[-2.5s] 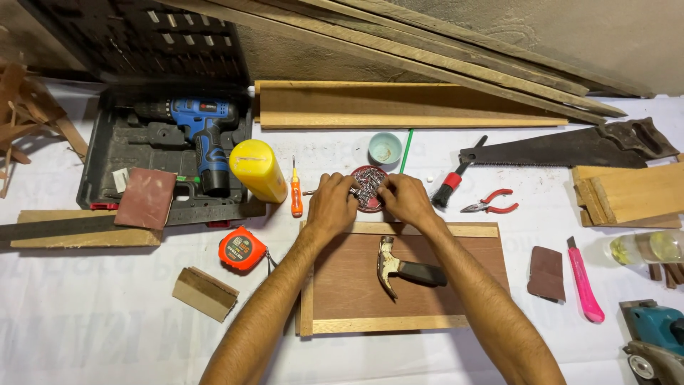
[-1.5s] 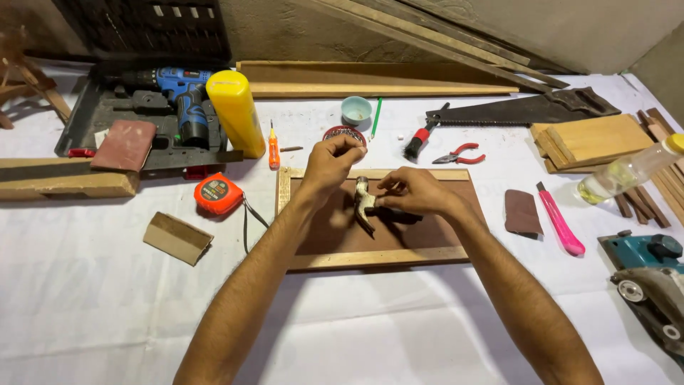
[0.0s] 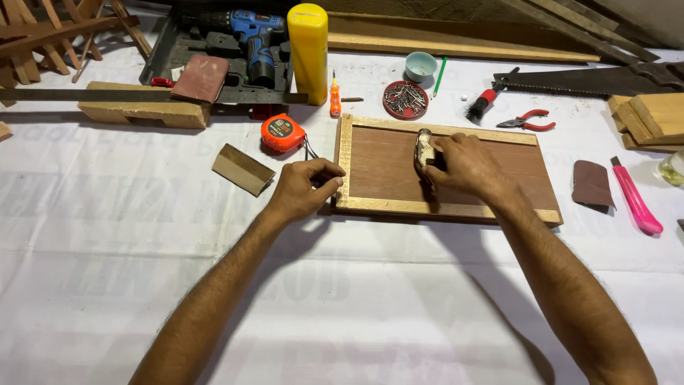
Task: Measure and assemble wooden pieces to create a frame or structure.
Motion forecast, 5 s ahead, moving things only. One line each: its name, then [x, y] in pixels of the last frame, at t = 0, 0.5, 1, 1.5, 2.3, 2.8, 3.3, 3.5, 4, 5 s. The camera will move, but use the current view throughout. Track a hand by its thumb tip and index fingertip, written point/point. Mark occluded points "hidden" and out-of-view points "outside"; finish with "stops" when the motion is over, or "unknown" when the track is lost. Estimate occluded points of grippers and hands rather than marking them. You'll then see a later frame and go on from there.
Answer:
claw hammer with black handle: [434, 159] [443, 160] [441, 146] [391, 169] [378, 192] [398, 159] [404, 155] [379, 189] [374, 192] [413, 166]
small metal nail: [343, 180] [347, 194] [349, 193] [350, 193] [351, 200] [347, 203] stops
left hand: [340, 180]/[340, 176] [345, 197]/[344, 196] [347, 194]/[344, 193] [349, 199]/[346, 197] [343, 200]/[346, 198] [351, 211]/[343, 185] [350, 213]/[340, 183] stops
right hand: [428, 170]/[435, 144] [445, 178]/[440, 153] [442, 161]/[443, 143] [388, 190]/[394, 188] [379, 209]/[384, 205] [393, 178]/[390, 155] [396, 180]/[394, 156] [377, 204]/[378, 192] [375, 206]/[376, 193] [418, 180]/[418, 156]

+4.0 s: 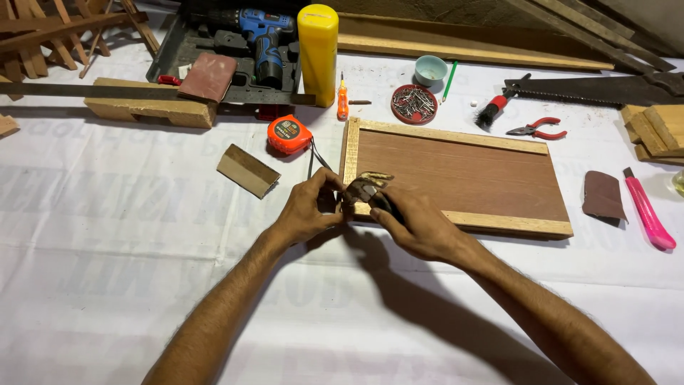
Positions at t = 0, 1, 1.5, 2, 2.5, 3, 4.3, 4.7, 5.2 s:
claw hammer with black handle: [375, 197] [416, 171] [438, 187] [438, 187] [438, 187] [438, 187] [438, 187] [438, 187] [419, 178]
left hand: [347, 215]/[340, 189] [347, 217]/[336, 189] [391, 220]/[376, 192] [439, 237]/[425, 224] [458, 179]/[452, 165] [459, 155]/[456, 143] [459, 147]/[453, 132] [402, 141]/[402, 128] [406, 188]/[396, 158]
right hand: [375, 211]/[377, 198] [420, 185]/[421, 161] [496, 218]/[500, 197] [533, 247]/[526, 225] [528, 192]/[528, 184] [523, 163]/[519, 148] [522, 159]/[519, 145] [474, 168]/[471, 149] [419, 198]/[425, 182]

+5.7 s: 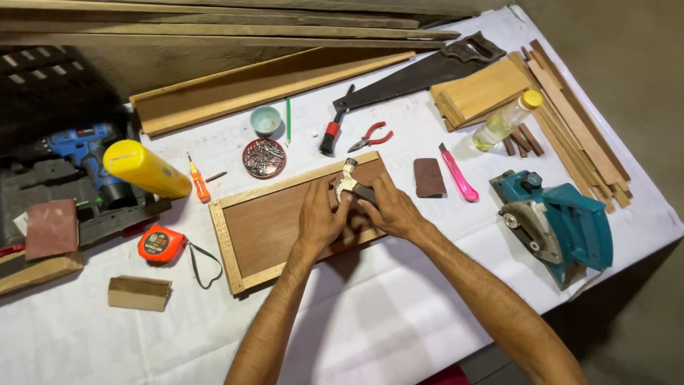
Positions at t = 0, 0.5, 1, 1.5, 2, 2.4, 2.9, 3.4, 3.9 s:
claw hammer with black handle: [358, 189] [451, 214] [469, 222] [462, 226] stops
dark maroon sandpaper piece with grey backing: [429, 178] [429, 178] [429, 178] [426, 177] [377, 196] [267, 220] [208, 208] [230, 229] [237, 246]
left hand: [348, 196]/[334, 175] [442, 225]/[429, 209] [452, 218]/[442, 205] [426, 195]/[417, 182] [369, 194]/[353, 182] [245, 228]/[238, 238] [195, 222]/[175, 216] [214, 241]/[206, 247] [224, 254]/[215, 233]
right hand: [362, 203]/[373, 191] [461, 225]/[466, 214] [467, 214]/[474, 204] [429, 190]/[443, 166] [385, 210]/[375, 205] [286, 218]/[284, 219] [230, 210]/[224, 205] [254, 240]/[249, 242] [255, 258]/[254, 238]

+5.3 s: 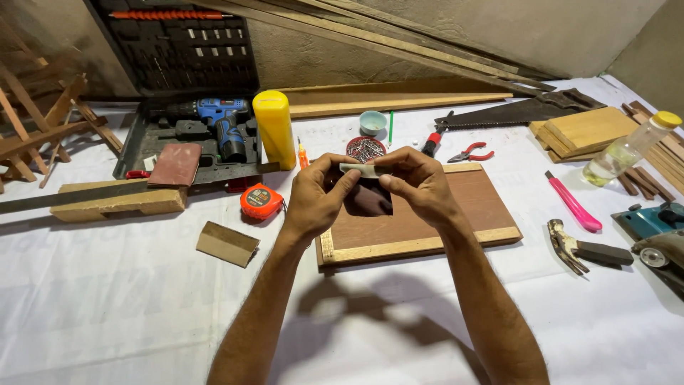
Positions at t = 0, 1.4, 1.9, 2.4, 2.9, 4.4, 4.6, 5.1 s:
dark maroon sandpaper piece with grey backing: [366, 188] [359, 176] [359, 158] [360, 195] [358, 193] [347, 182] [340, 185] [322, 210]
left hand: [358, 174]/[359, 166] [343, 163]/[348, 159] [357, 177]/[347, 168] [354, 190]/[359, 176] [356, 179]/[358, 175] [333, 171]/[332, 152] [333, 173]/[333, 157] [325, 220]/[320, 197]
right hand: [384, 179]/[378, 166] [386, 169]/[378, 151] [372, 168]/[374, 162] [369, 183]/[365, 156] [379, 179]/[380, 174] [370, 195]/[354, 182] [353, 196]/[342, 178] [336, 214]/[324, 198]

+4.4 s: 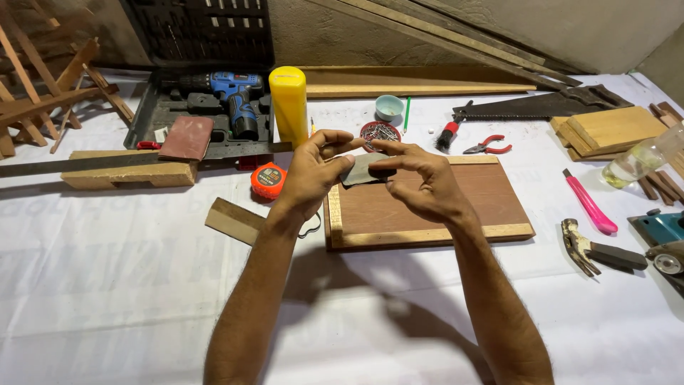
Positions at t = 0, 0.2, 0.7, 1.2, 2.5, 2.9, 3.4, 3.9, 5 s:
dark maroon sandpaper piece with grey backing: [366, 169] [358, 172] [335, 197] [331, 196] [334, 211] [333, 201] [335, 186] [337, 223] [337, 212]
left hand: [351, 157]/[351, 138] [351, 159]/[351, 143] [338, 207]/[334, 184] [314, 207]/[321, 191] [321, 217]/[326, 211] [317, 210]/[323, 197] [322, 194]/[322, 190] [321, 237]/[329, 218] [325, 226]/[329, 209]
right hand: [388, 183]/[374, 169] [372, 183]/[362, 165] [349, 202]/[338, 186] [356, 205]/[334, 191] [353, 220]/[334, 202] [355, 216]/[335, 194] [350, 197]/[339, 183] [353, 240]/[341, 217] [354, 237]/[341, 209]

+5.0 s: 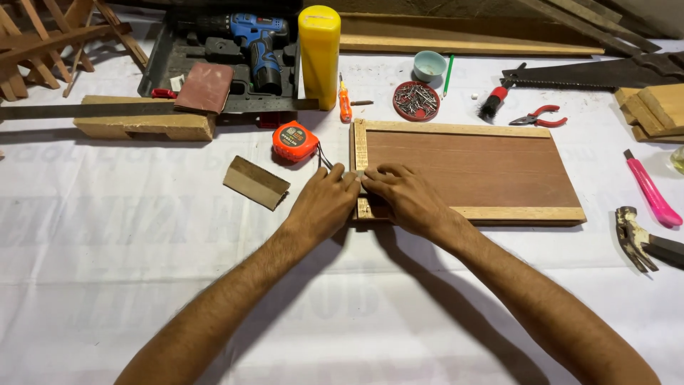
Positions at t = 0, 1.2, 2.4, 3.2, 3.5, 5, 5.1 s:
dark maroon sandpaper piece with grey backing: [360, 182] [364, 185] [362, 176] [360, 142] [361, 154] [292, 167] [270, 182]
left hand: [346, 195]/[352, 177] [350, 199]/[357, 178] [348, 191]/[354, 173] [346, 155]/[349, 142] [350, 160]/[346, 160] [276, 161]/[271, 143] [254, 178]/[248, 162]
right hand: [376, 210]/[366, 179] [379, 204]/[368, 180] [377, 191]/[366, 173] [372, 157]/[365, 144] [383, 164]/[366, 155] [314, 160]/[315, 166] [290, 173]/[295, 178]

